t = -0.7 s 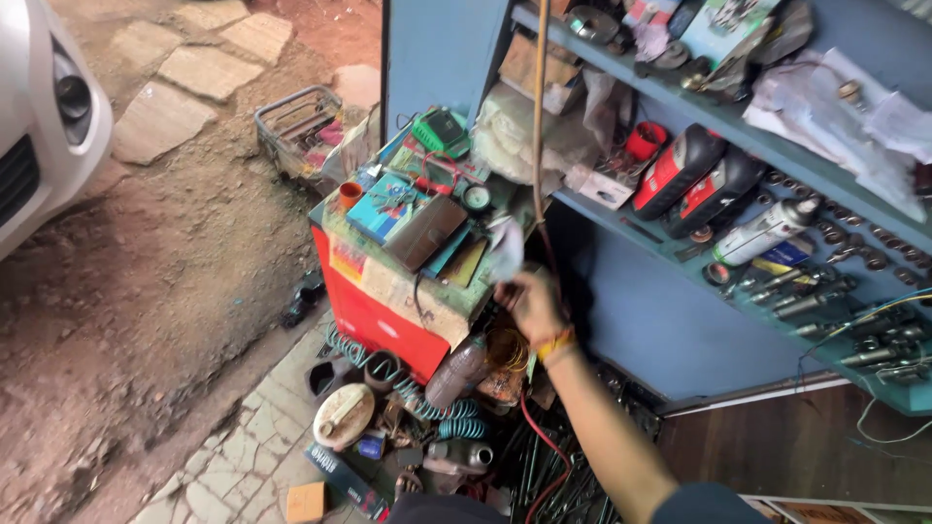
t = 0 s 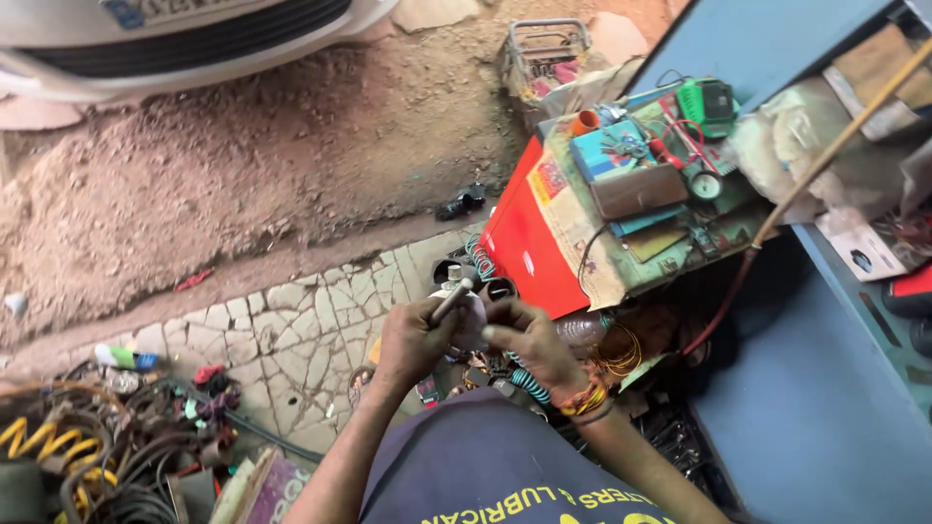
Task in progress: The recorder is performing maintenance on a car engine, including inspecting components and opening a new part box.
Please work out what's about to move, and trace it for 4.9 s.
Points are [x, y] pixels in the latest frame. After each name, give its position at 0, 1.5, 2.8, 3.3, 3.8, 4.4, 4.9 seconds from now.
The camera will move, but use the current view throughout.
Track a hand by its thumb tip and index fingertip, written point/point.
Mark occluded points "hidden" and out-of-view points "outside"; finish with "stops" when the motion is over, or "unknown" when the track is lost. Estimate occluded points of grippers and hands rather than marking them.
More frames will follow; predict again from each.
metal socket wrench with long dark handle: [449, 303] [412, 352] [335, 356] [265, 353] [247, 350] [207, 356] [220, 345]
small white plastic packet: [469, 317] [437, 378] [360, 375] [296, 353] [269, 361] [241, 350] [252, 343]
left hand: [461, 310]/[460, 305] [422, 371]/[424, 358] [360, 346]/[339, 356] [280, 352]/[289, 338] [254, 342]/[256, 333] [252, 335]/[254, 351] [245, 332]/[252, 340]
right hand: [488, 331]/[483, 320] [460, 337]/[471, 354] [370, 311]/[367, 313] [303, 298]/[303, 333] [267, 302]/[281, 342] [206, 337]/[238, 327] [243, 330]/[248, 320]

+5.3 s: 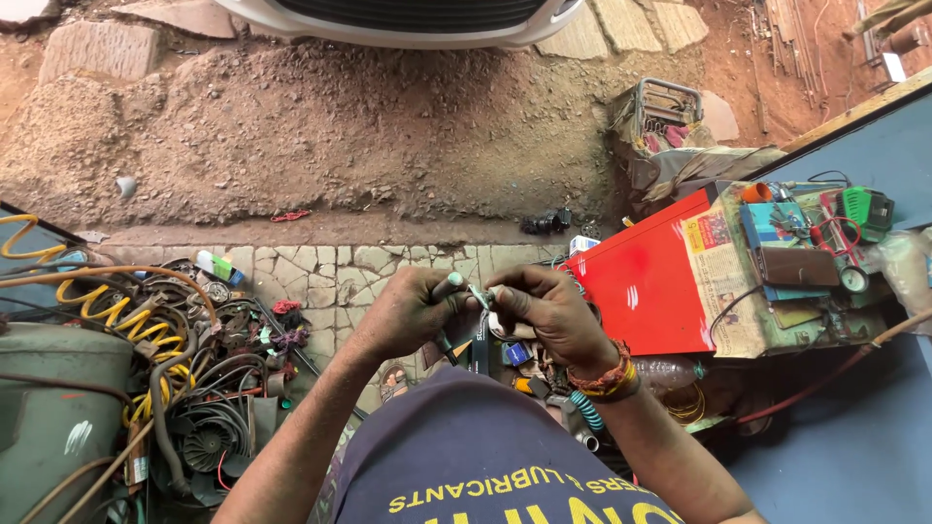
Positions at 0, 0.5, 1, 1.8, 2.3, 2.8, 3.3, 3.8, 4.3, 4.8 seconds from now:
metal socket wrench with long dark handle: [443, 310] [442, 323] [455, 332] [463, 338] [445, 318] [370, 293] [369, 199] [395, 86] outside outside
small white plastic packet: [482, 313] [480, 312] [487, 318] [490, 326] [467, 300] [387, 255] [389, 173] [411, 52] outside outside
left hand: [469, 300]/[462, 310] [470, 306]/[481, 292] [470, 311]/[483, 291] [464, 322]/[484, 304] [445, 303]/[457, 281] [376, 250]/[388, 255] [378, 163]/[387, 167] [394, 42]/[399, 42] outside outside
right hand: [506, 290]/[493, 293] [496, 308]/[489, 288] [496, 314]/[492, 303] [501, 326]/[496, 318] [480, 294]/[474, 289] [403, 238]/[389, 238] [396, 147]/[384, 147] [416, 12]/[403, 17] outside outside

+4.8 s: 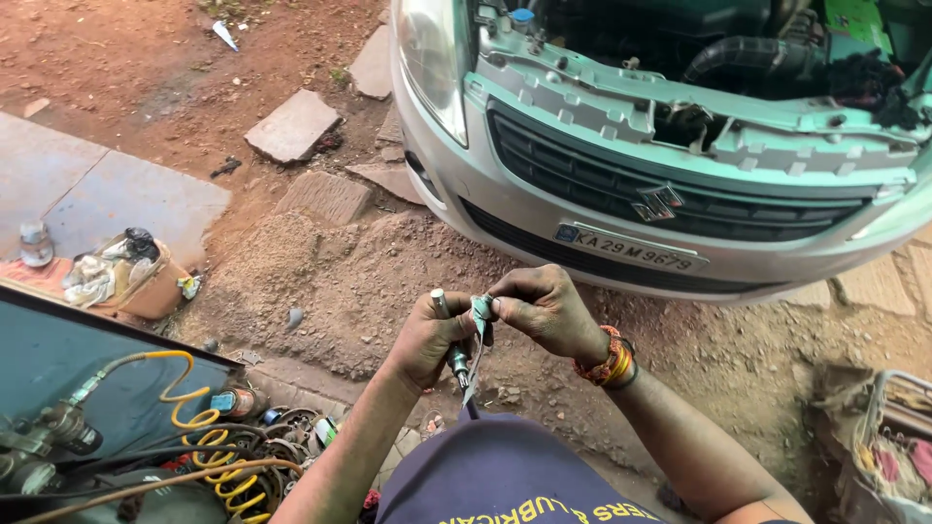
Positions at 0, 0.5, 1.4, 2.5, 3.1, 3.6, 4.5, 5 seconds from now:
metal socket wrench with long dark handle: [456, 354] [466, 355] [500, 367] [498, 406] [487, 399] [496, 414] [491, 431] [488, 444]
small white plastic packet: [479, 332] [481, 338] [519, 333] [527, 377] [516, 368] [531, 386] [534, 423] [537, 442]
left hand: [476, 315]/[486, 314] [478, 308]/[492, 303] [512, 311]/[513, 304] [525, 348]/[525, 339] [510, 343]/[514, 332] [525, 354]/[523, 341] [537, 397]/[538, 385] [541, 419]/[546, 401]
right hand: [493, 305]/[485, 303] [498, 275]/[490, 281] [518, 285]/[502, 276] [536, 333]/[529, 321] [534, 298]/[532, 302] [542, 337]/[529, 330] [569, 380]/[554, 371] [583, 395]/[561, 395]

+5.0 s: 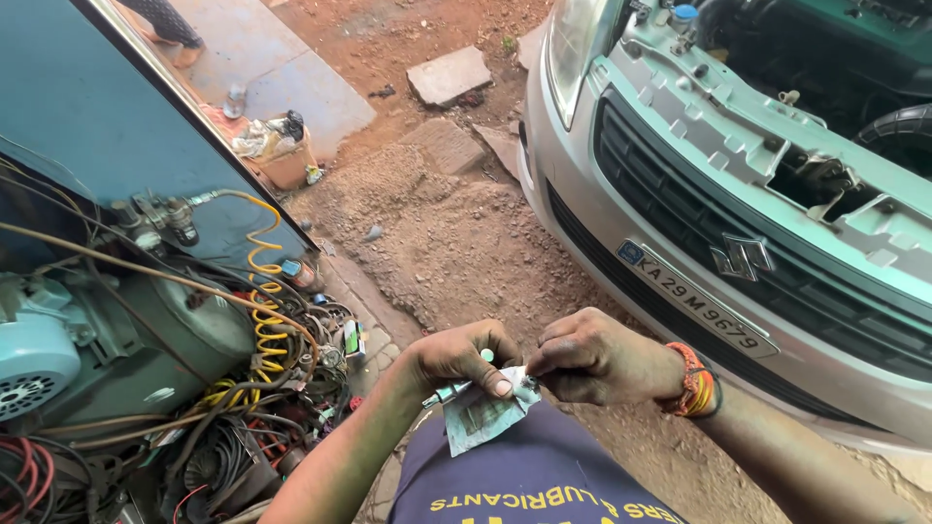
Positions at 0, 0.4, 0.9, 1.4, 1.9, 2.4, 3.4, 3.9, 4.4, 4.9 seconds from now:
metal socket wrench with long dark handle: [446, 393] [441, 371] [485, 376] [504, 386] [498, 394] [472, 338] [426, 239] [402, 242] [433, 235] [472, 294]
small white plastic packet: [488, 410] [494, 374] [545, 345] [563, 336] [563, 345] [567, 347] [448, 174] [440, 157] [462, 207] [519, 267]
left hand: [503, 395]/[518, 388] [498, 368]/[508, 364] [545, 340]/[541, 338] [557, 348]/[555, 342] [544, 367]/[542, 360] [549, 362]/[548, 361] [474, 215]/[478, 213] [461, 225]/[455, 229] [465, 258]/[454, 254] [525, 276]/[529, 278]
right hand: [550, 388]/[528, 375] [553, 315]/[547, 313] [567, 326]/[556, 314] [572, 333]/[567, 317] [570, 352]/[562, 344] [588, 353]/[583, 349] [522, 231]/[521, 230] [478, 209]/[483, 204] [489, 253]/[491, 252] [510, 318]/[507, 323]

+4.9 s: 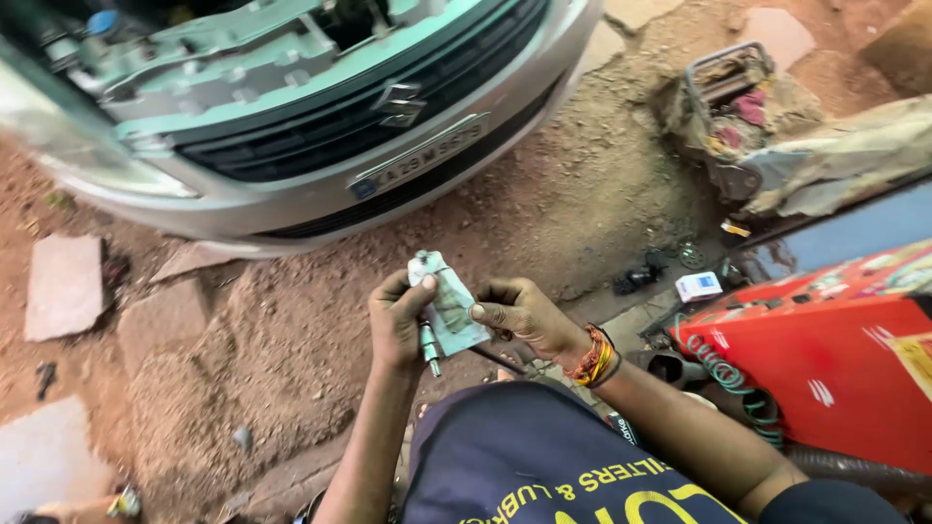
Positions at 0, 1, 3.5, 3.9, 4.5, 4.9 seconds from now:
metal socket wrench with long dark handle: [433, 342] [444, 371] [745, 269] [707, 256] [662, 240] [836, 279]
small white plastic packet: [449, 306] [484, 357] outside outside outside outside
left hand: [432, 281]/[435, 277] [489, 333]/[492, 331] [754, 186]/[750, 216] unknown
right hand: [473, 314]/[471, 315] [499, 343]/[497, 335] [750, 323]/[755, 347] [857, 338]/[850, 339] outside [840, 365]/[826, 358]

